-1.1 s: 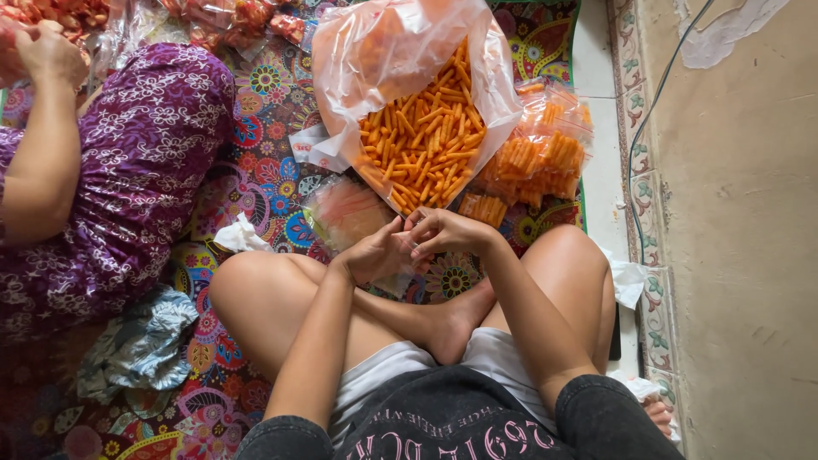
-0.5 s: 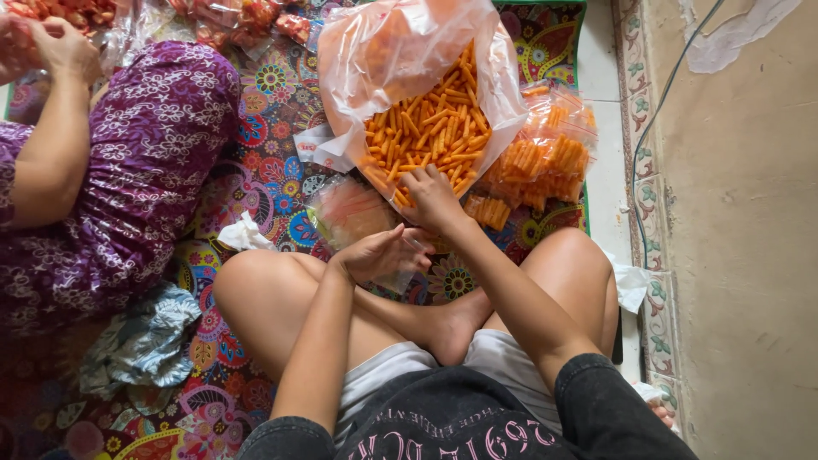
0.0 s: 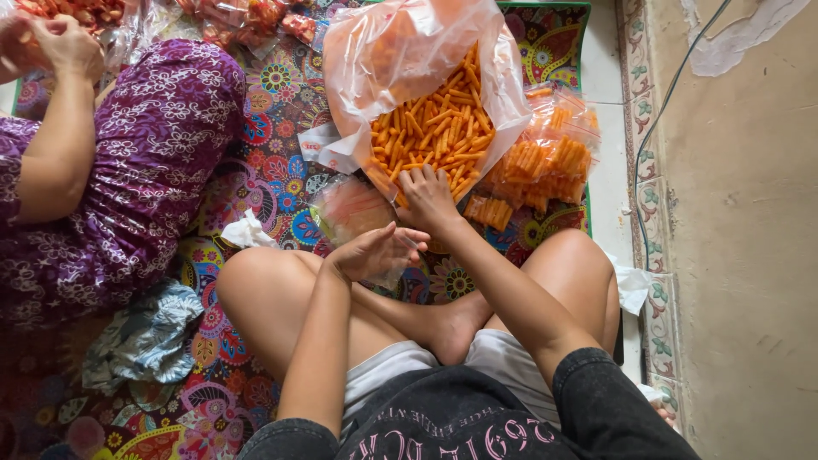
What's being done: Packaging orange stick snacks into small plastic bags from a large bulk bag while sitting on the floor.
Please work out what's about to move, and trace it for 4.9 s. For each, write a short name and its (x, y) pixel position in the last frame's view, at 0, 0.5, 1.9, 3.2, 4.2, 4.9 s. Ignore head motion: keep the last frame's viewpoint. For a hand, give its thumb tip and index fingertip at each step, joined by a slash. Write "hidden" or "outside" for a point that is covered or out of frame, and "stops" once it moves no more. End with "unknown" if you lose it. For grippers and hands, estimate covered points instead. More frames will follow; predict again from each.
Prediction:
small clear plastic bag: (390, 263) (384, 255) (394, 243) (407, 237) (409, 224) (400, 233)
handful of orange snack sticks: hidden hidden (417, 215) (412, 230) (411, 224) (400, 233)
left hand: (393, 220)/(423, 234) (372, 205)/(413, 216) (389, 217)/(410, 213) (403, 251)/(417, 216) (399, 241)/(407, 212) (394, 216)/(408, 213)
right hand: (406, 207)/(407, 183) (409, 190)/(410, 183) (428, 215)/(420, 202) (424, 220)/(422, 213) (428, 210)/(427, 210) (418, 227)/(421, 219)

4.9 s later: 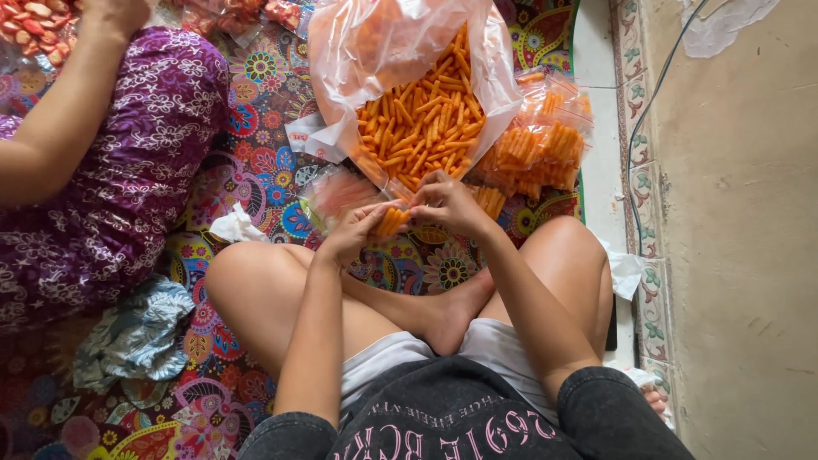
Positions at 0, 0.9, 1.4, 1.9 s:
handful of orange snack sticks: (391, 222) (393, 245) (387, 235) (384, 231)
left hand: (385, 205)/(399, 202) (384, 201)/(412, 208) (375, 191)/(406, 197) (366, 185)/(402, 193)
right hand: (409, 215)/(412, 208) (405, 224)/(402, 224) (413, 156)/(412, 136) (416, 150)/(416, 146)

